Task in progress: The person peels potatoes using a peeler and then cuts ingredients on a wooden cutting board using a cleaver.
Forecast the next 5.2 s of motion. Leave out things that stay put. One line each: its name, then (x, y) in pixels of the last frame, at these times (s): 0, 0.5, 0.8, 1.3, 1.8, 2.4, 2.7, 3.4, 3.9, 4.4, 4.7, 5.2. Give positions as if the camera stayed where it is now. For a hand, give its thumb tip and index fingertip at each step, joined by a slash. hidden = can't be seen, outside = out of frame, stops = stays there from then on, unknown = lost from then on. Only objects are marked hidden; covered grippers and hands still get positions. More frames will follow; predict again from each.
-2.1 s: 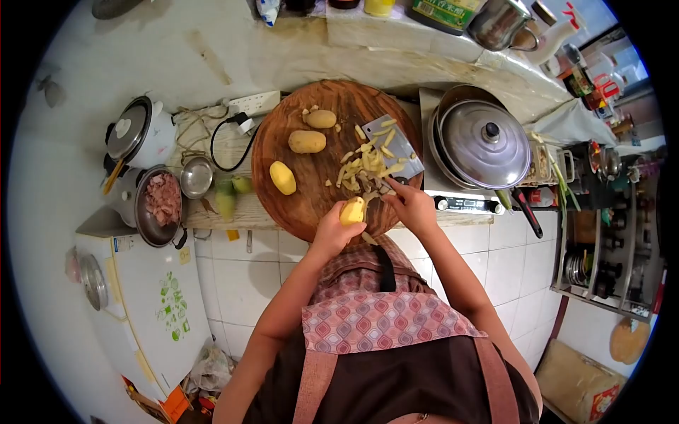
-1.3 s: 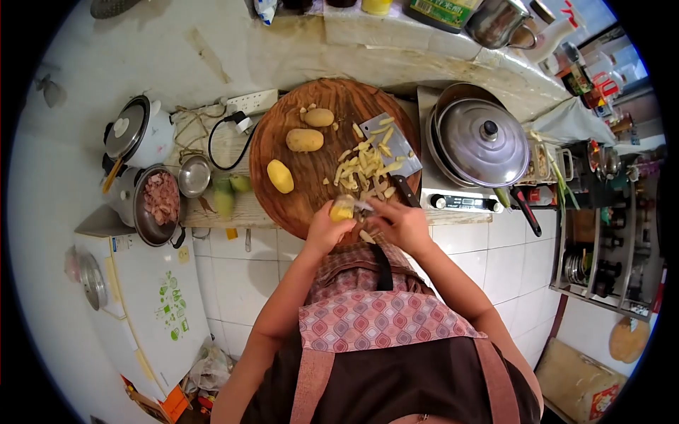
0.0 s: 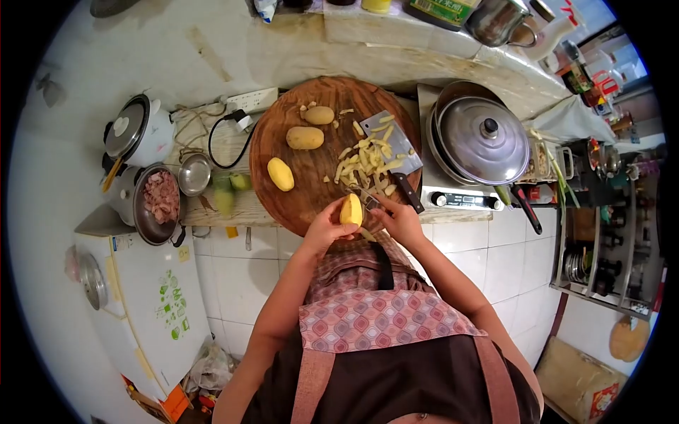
metal vegetable peeler: (370, 201) (352, 211) (355, 204) (369, 196) (372, 200) (362, 196) (348, 208) (352, 202) (355, 199) (364, 196) (367, 190) (350, 202)
small peeled potato: (351, 211) (341, 211) (340, 213) (340, 216) (337, 218) (332, 219) (335, 216) (332, 217) (337, 214) stops
left hand: (355, 222)/(348, 200) (341, 227)/(350, 211) (347, 230)/(350, 215) (344, 233)/(336, 209) (345, 238)/(341, 213) (337, 234)/(335, 212) (341, 230)/(337, 209) (338, 232)/(333, 207) (347, 218)/(339, 211) (342, 223)/(324, 208) (342, 219)/(322, 205) (346, 213)/(339, 209)
right hand: (374, 212)/(376, 193) (367, 224)/(361, 202) (369, 222)/(364, 200) (378, 213)/(375, 194) (377, 211)/(375, 190) (373, 211)/(370, 193) (366, 222)/(362, 201) (367, 219)/(364, 197) (364, 217)/(365, 197) (373, 210)/(372, 190) (374, 206)/(373, 186) (369, 216)/(363, 197)

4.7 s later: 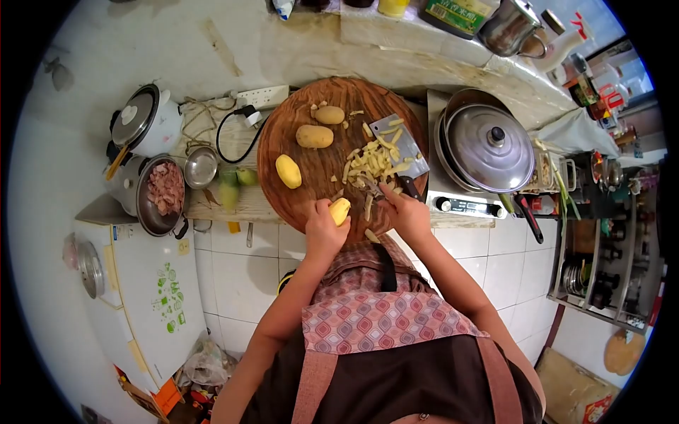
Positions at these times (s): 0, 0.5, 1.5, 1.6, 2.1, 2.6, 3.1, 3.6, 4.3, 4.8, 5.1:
metal vegetable peeler: (375, 191) (357, 202) (377, 211) (370, 232) (369, 180) (336, 203) (341, 213) (362, 190) (358, 197) (378, 194) (352, 205)
small peeled potato: (338, 211) (341, 211) (279, 138) stops
oval potato: (329, 114) (329, 114) (331, 108) (334, 109) (347, 165) (329, 196) (335, 210) (344, 211) (344, 214) (346, 215) (339, 215)
left hand: (348, 219)/(329, 204) (353, 213)/(345, 209) (334, 121)/(332, 102) (337, 122)/(336, 105) (334, 156)/(356, 165) (318, 185)/(337, 193) (324, 198)/(341, 204) (333, 197)/(350, 201) (329, 199)/(348, 202) stops
right hand: (381, 207)/(381, 188) (376, 217)/(370, 198) (387, 229)/(388, 210) (382, 239)/(381, 220) (382, 205)/(382, 178) (354, 216)/(348, 193) (366, 226)/(356, 204) (380, 210)/(377, 187) (371, 218)/(365, 196) (384, 210)/(382, 190) (366, 225)/(361, 200)

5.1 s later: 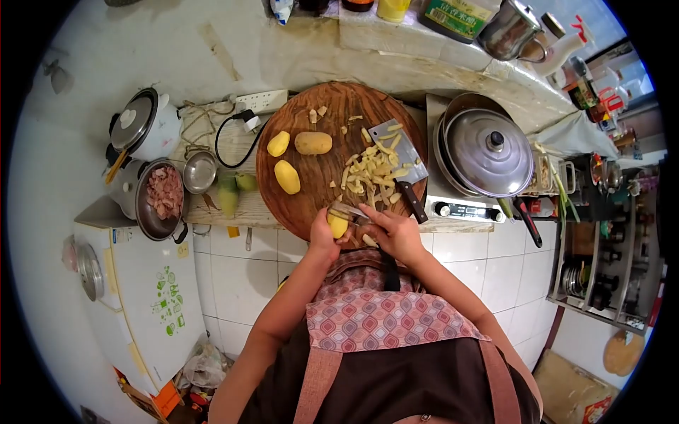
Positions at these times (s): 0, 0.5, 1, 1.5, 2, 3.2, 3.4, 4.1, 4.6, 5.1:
metal vegetable peeler: (350, 212) (357, 203) (383, 201) (377, 207) (355, 219) (360, 200) (356, 207) (374, 202) stops
oval potato: (337, 223) (341, 222) (330, 208) (332, 210) (332, 218) (341, 225) (338, 224) (339, 225) stops
left hand: (325, 206)/(341, 209) (326, 205)/(341, 209) (335, 216)/(345, 204) (340, 225)/(348, 206) (313, 199)/(343, 207) (330, 207)/(350, 219) (326, 205)/(347, 212) (326, 211)/(347, 216) (327, 209)/(345, 219) (331, 206)/(354, 215)
right hand: (365, 231)/(360, 207) (373, 224)/(370, 202) (384, 215)/(388, 195) (380, 222)/(382, 201) (372, 234)/(373, 207) (374, 215)/(372, 194) (370, 228)/(368, 204) (382, 217)/(382, 198) stops

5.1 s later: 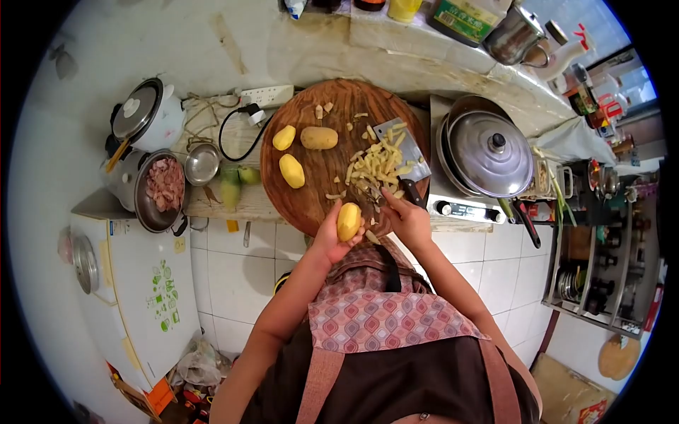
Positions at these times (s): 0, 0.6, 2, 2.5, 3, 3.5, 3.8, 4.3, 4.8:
metal vegetable peeler: (378, 197) (362, 203) (368, 204) (352, 220) (364, 204) (365, 199) (356, 214) (377, 187) (387, 191)
oval potato: (348, 222) (343, 216) (343, 219) (343, 220) (344, 221) (347, 220) (341, 217) (355, 201) (358, 210)
left hand: (337, 200)/(359, 210) (326, 196)/(346, 203) (328, 197)/(353, 208) (331, 199)/(348, 208) (330, 201)/(348, 207) (334, 200)/(350, 202) (322, 196)/(347, 206) (344, 199)/(346, 193) (346, 205)/(362, 203)
right hand: (386, 210)/(385, 190) (382, 223)/(378, 202) (387, 222)/(386, 202) (374, 234)/(369, 213) (380, 226)/(377, 204) (380, 218)/(378, 197) (376, 230)/(374, 206) (376, 196)/(370, 201) (380, 199)/(380, 188)

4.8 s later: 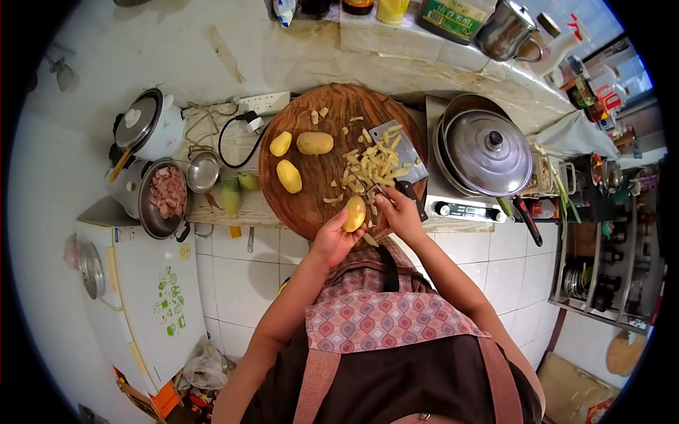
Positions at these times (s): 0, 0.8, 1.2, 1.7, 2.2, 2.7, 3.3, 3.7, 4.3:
metal vegetable peeler: (382, 194) (365, 198) (364, 198) (383, 191) (363, 199) (357, 200) (353, 205) (357, 200) (374, 201)
oval potato: (353, 213) (349, 216) (347, 219) (347, 217) (344, 213) (349, 214) (345, 214) (341, 216) (337, 214)
left hand: (341, 208)/(358, 206) (339, 218)/(355, 209) (342, 224)/(346, 207) (347, 225)/(342, 203) (350, 222)/(335, 205) (358, 221)/(341, 210) (355, 225)/(351, 206) (342, 224)/(333, 202) (342, 227)/(326, 208)
right hand: (374, 202)/(375, 191) (385, 216)/(378, 196) (382, 214)/(377, 194) (395, 205)/(391, 187) (381, 216)/(379, 197) (363, 218)/(365, 200) (371, 219)/(367, 197) (374, 220)/(370, 199) (381, 214)/(382, 196)

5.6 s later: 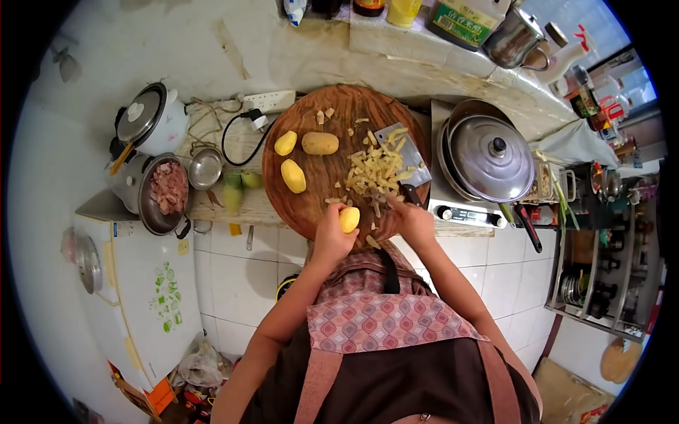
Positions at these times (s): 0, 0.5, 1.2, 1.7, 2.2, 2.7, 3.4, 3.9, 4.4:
metal vegetable peeler: (382, 199) (394, 206) (380, 243) (357, 210) (366, 197) (358, 198) (380, 201) (378, 197) (373, 200)
oval potato: (348, 219) (312, 124) (324, 123) stops
large oblong potato: (319, 143) (319, 143) (323, 140) (353, 191) (346, 224) (342, 219) (344, 218) (339, 222) (345, 219)
left hand: (357, 228)/(343, 206) (322, 134)/(308, 115) (324, 154)/(321, 132) (338, 178)/(357, 185) (335, 207)/(352, 218) (327, 202)/(349, 208) (330, 206)/(347, 208) stops
right hand: (391, 214)/(389, 195) (398, 220)/(400, 203) (387, 251)/(386, 236) (379, 227)/(372, 204) (372, 209)/(371, 189) (369, 222)/(364, 200) (383, 218)/(380, 198) (383, 211)/(383, 191) (383, 220)/(381, 199)

